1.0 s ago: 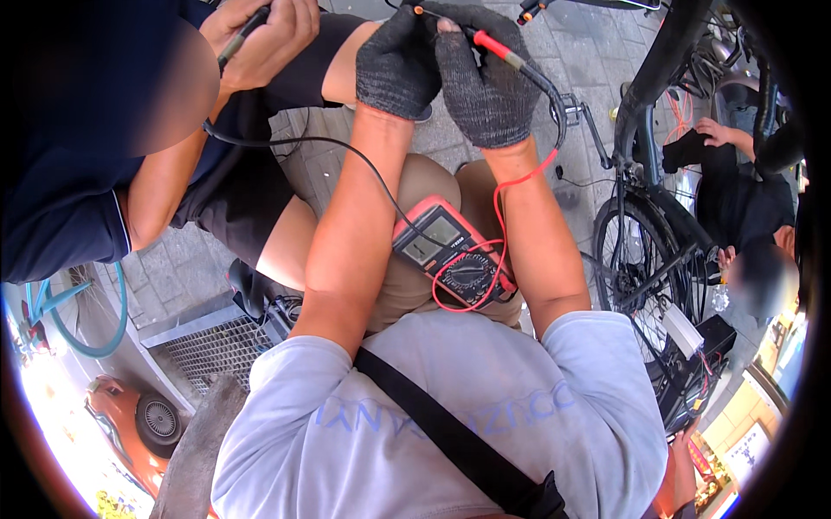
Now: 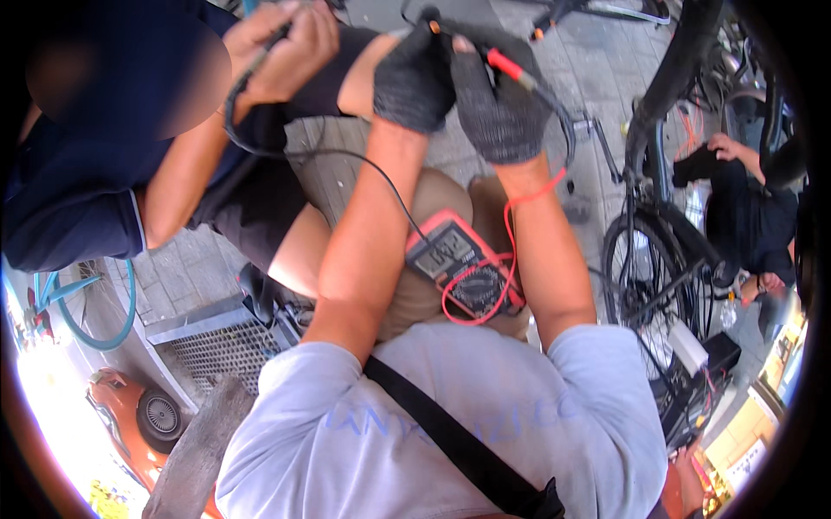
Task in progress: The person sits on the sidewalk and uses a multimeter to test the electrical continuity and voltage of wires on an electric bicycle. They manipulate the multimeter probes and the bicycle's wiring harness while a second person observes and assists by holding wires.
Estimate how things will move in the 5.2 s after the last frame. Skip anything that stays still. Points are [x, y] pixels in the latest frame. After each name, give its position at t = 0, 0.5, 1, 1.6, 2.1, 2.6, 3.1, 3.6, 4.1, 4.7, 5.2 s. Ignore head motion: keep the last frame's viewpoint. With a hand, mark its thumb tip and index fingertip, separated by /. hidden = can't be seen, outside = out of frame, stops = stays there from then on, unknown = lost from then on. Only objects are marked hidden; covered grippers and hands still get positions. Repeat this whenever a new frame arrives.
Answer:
red multimeter probe: [508, 66] [511, 74] [511, 77] [509, 78] [564, 123] [536, 127] [530, 128] [528, 130] [523, 126] stops
right hand: [463, 47]/[460, 33] [469, 52]/[467, 35] [472, 53]/[470, 36] [469, 54]/[468, 35] [527, 98]/[524, 89] [506, 109]/[506, 99] [500, 111]/[497, 102] [498, 112]/[496, 103] [492, 111]/[491, 103] stops

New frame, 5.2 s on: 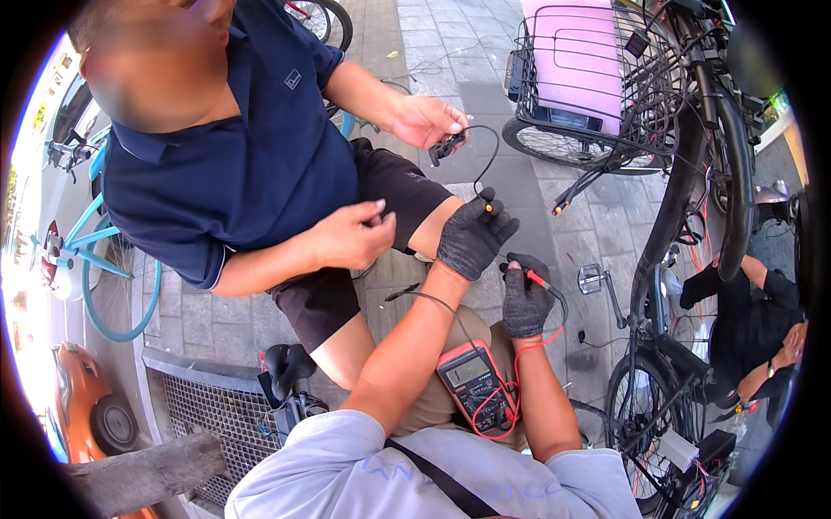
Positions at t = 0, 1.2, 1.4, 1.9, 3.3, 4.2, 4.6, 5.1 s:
red multimeter probe: [536, 279] [537, 281] [537, 280] [535, 281] [536, 281] [521, 156] [515, 145] [514, 158]
black cable with switch and orange connector: [480, 193] [480, 194] [480, 194] [483, 194] [484, 192] [483, 188] [481, 174] [474, 171]
left hand: [480, 205]/[489, 194] [480, 206]/[488, 196] [481, 207]/[488, 197] [481, 205]/[488, 195] [480, 206]/[489, 197] [481, 204]/[489, 197] [474, 193]/[493, 183] [500, 209]/[511, 199]
right hand: [515, 267]/[516, 260] [516, 269]/[517, 261] [516, 268]/[517, 262] [515, 268]/[516, 261] [514, 270]/[516, 262] [492, 151]/[491, 175] [482, 142]/[481, 156] [479, 159]/[476, 168]

